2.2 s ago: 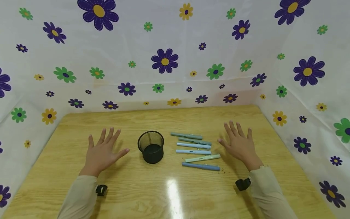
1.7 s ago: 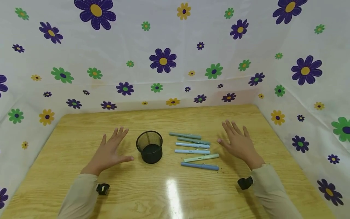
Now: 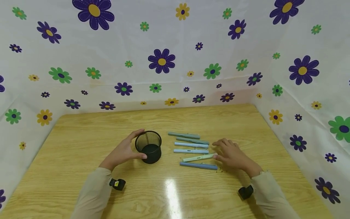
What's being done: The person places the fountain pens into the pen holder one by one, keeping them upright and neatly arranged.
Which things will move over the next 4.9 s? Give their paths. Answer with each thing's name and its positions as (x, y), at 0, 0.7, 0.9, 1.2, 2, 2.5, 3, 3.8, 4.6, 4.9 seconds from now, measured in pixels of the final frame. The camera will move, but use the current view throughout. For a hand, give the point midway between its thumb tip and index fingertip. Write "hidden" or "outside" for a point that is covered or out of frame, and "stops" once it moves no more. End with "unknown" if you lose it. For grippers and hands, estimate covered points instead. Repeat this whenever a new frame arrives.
pale green fountain pen: (200, 158) (200, 158) (200, 158) (201, 157) (202, 157) (201, 155) (200, 154) (204, 152) (204, 142) (200, 138)
right hand: (212, 149) (212, 153) (212, 155) (213, 155) (214, 154) (214, 151) (212, 149) (213, 144) (210, 135) (205, 130)

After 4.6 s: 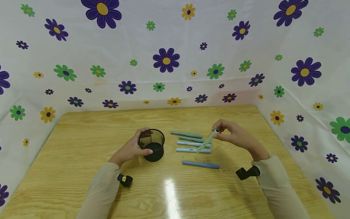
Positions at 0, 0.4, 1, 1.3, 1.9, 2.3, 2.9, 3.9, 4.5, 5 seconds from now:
pale green fountain pen: (207, 141) (203, 137) (198, 128) (195, 125) (185, 119) (177, 118) (166, 123) (159, 134) (158, 138) (155, 140)
right hand: (213, 134) (208, 129) (204, 120) (199, 117) (188, 110) (180, 109) (169, 113) (159, 126) (157, 130) (156, 130)

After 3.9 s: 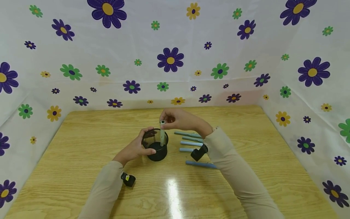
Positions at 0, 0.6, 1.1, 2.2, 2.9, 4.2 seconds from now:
pale green fountain pen: (162, 134) (161, 137) (159, 140) (151, 143) stops
right hand: (162, 125) (160, 129) (160, 129) (181, 127) (195, 134) (211, 148)

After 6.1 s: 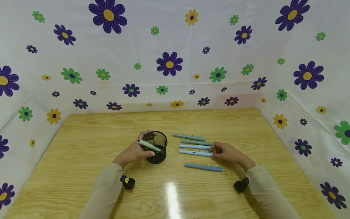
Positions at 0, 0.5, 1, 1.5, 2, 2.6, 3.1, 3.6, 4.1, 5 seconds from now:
light blue fountain pen: (196, 153) (196, 153) (197, 153) (199, 153) (201, 152) (206, 148) (209, 147) (208, 144) (206, 138) (190, 130)
right hand: (210, 153) (210, 154) (211, 154) (212, 155) (215, 152) (218, 145) (218, 141) (216, 137) (212, 130) (196, 122)

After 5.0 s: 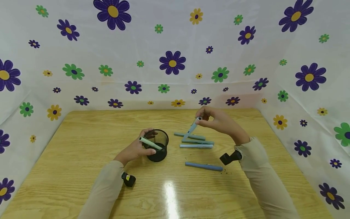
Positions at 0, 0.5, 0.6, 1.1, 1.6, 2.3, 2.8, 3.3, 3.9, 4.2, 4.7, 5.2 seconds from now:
light blue fountain pen: (192, 128) (179, 124) (177, 124) (169, 126) (164, 128) (161, 136) (161, 137) (152, 141) stops
right hand: (197, 121) (185, 117) (182, 117) (174, 118) (168, 121) (164, 127) (162, 128) (167, 127) (182, 125) (189, 127) (201, 133) (210, 142)

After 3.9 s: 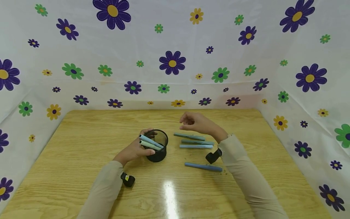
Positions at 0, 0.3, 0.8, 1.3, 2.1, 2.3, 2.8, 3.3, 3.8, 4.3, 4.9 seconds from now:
right hand: (181, 126) (189, 128) (201, 134) (210, 143) (215, 161) (215, 163) (217, 166) stops

